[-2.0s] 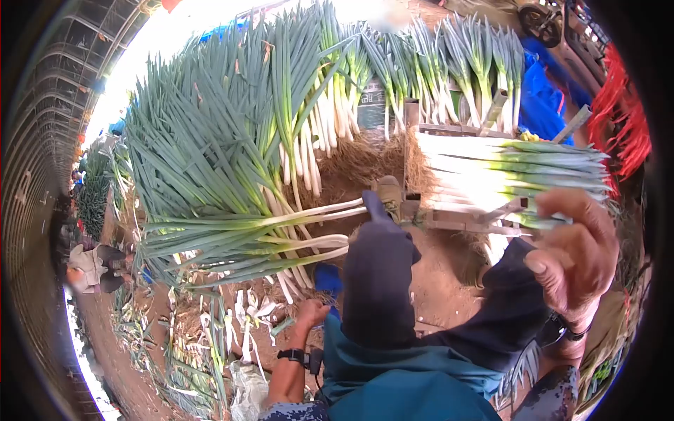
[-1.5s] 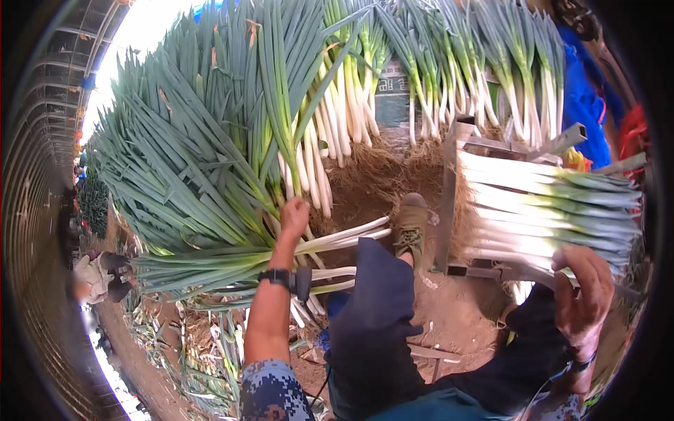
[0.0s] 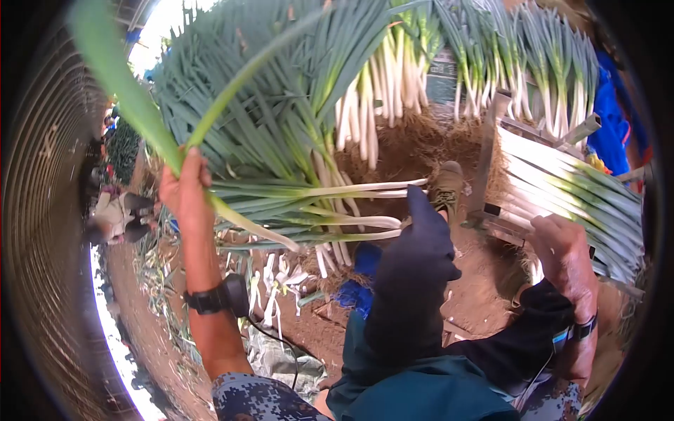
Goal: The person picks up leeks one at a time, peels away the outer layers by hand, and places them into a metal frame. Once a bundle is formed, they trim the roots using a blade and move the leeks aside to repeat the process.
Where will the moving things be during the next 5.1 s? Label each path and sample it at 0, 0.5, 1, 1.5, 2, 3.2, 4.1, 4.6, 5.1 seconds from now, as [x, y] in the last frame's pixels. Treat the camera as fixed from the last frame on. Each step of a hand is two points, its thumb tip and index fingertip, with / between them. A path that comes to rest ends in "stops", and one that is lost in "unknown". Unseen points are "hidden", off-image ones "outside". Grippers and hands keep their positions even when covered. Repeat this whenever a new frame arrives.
leek with curved stalk and splayed leaf: [179, 163] [263, 225] [274, 215] [288, 212] [267, 224] stops
long thick leek: hidden hidden hidden hidden [323, 103] [368, 48] [363, 127] [365, 134] [363, 144]
slender leek with dark leaves: hidden hidden hidden hidden [331, 107] [377, 55] [372, 142] [370, 148] [393, 149]
left hand: [195, 150]/[193, 150] [288, 232]/[284, 228] [294, 219]/[289, 215] [334, 208]/[334, 206] [344, 141]/[336, 140] [345, 143]/[335, 132] [348, 247]/[339, 243] [333, 207]/[328, 201] [361, 238]/[357, 236]
right hand: [536, 242]/[538, 227] [525, 233]/[524, 220] [532, 224]/[531, 210] [549, 218]/[551, 203] [555, 198]/[556, 178] [558, 214]/[562, 197] [489, 257]/[492, 243] [500, 251]/[506, 245] [506, 256]/[509, 246]

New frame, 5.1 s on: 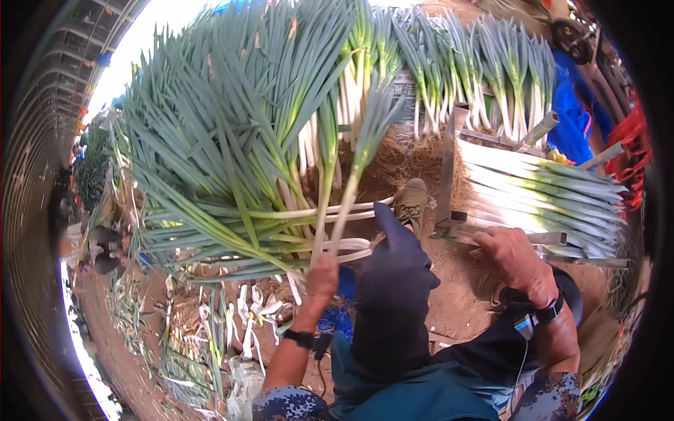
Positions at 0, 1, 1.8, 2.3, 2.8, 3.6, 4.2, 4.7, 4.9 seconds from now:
long thick leek: [327, 168] [297, 187] [440, 178] [560, 197] [603, 215] [569, 216] [563, 203] [567, 179] [568, 187]
slender leek with dark leaves: [357, 171] [386, 181] stops
left hand: [333, 260]/[328, 259] [212, 329]/[230, 333] [275, 370]/[281, 358] [329, 302]/[337, 296] [462, 227]/[451, 243] [485, 204]/[482, 201] [494, 257]/[489, 257] [471, 210]/[467, 200] [463, 196]/[459, 186]
right hand: [479, 255]/[480, 246] [317, 183]/[322, 192] [552, 102]/[471, 85] unknown

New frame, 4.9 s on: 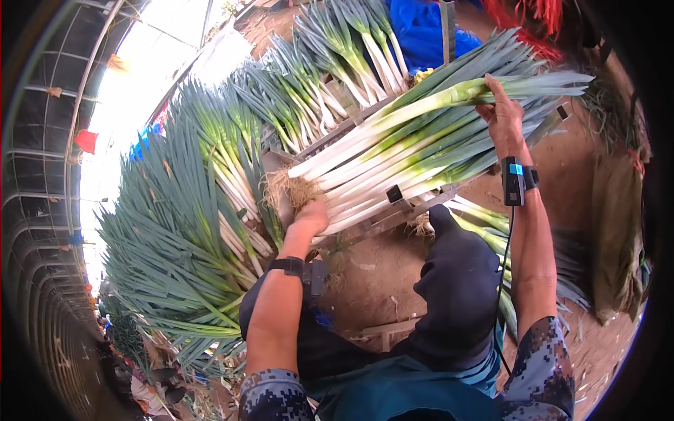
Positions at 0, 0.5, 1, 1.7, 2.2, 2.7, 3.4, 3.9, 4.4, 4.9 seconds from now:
long thick leek: [427, 105] [432, 151] [426, 177] [449, 170] [446, 169] [441, 175] [425, 183] stops
leek with bushy roots: hidden hidden hidden hidden hidden [490, 248] [502, 262] [541, 256] [609, 185] [486, 15]
left hand: [320, 212]/[318, 204] [312, 228]/[307, 228] [309, 203]/[312, 196] [360, 212]/[344, 201] [360, 214]/[347, 200] [362, 219]/[357, 208] [352, 219]/[353, 208] [355, 217]/[353, 208] [357, 218]/[357, 209] [359, 228]/[352, 212]
right hand: [487, 78]/[486, 84] [485, 116]/[488, 121] [477, 138]/[479, 142] [505, 154]/[505, 163] [478, 161]/[470, 141] [480, 159]/[474, 152] [493, 261]/[498, 252] [536, 254]/[539, 251] [604, 165]/[599, 151] [479, 28]/[478, 21]

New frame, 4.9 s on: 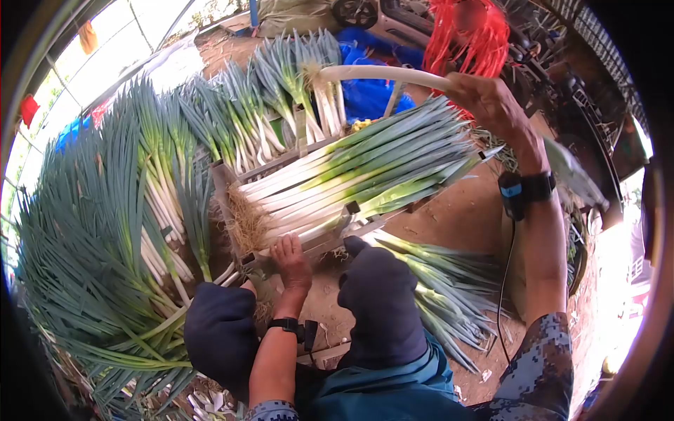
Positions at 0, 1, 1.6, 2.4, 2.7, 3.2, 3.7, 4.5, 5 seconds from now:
leek with bushy roots: [463, 88] [356, 192] [371, 200] [357, 206] stops
leek with straight white stalk: hidden hidden hidden hidden [424, 274] [435, 277] [534, 248] [347, 179] [331, 158]
left hand: [300, 250]/[294, 234] [298, 221]/[297, 218] [299, 230]/[296, 228] [327, 224]/[325, 214] [324, 228]/[325, 215] [309, 217]/[314, 204] [323, 224]/[322, 213] stops
right hand: [453, 94]/[451, 90] [346, 187]/[343, 187] [382, 194]/[383, 189] [406, 188]/[405, 183] [405, 249]/[407, 240] [432, 278]/[430, 274] [534, 246]/[530, 246] [344, 185]/[340, 177] [340, 164]/[334, 156]

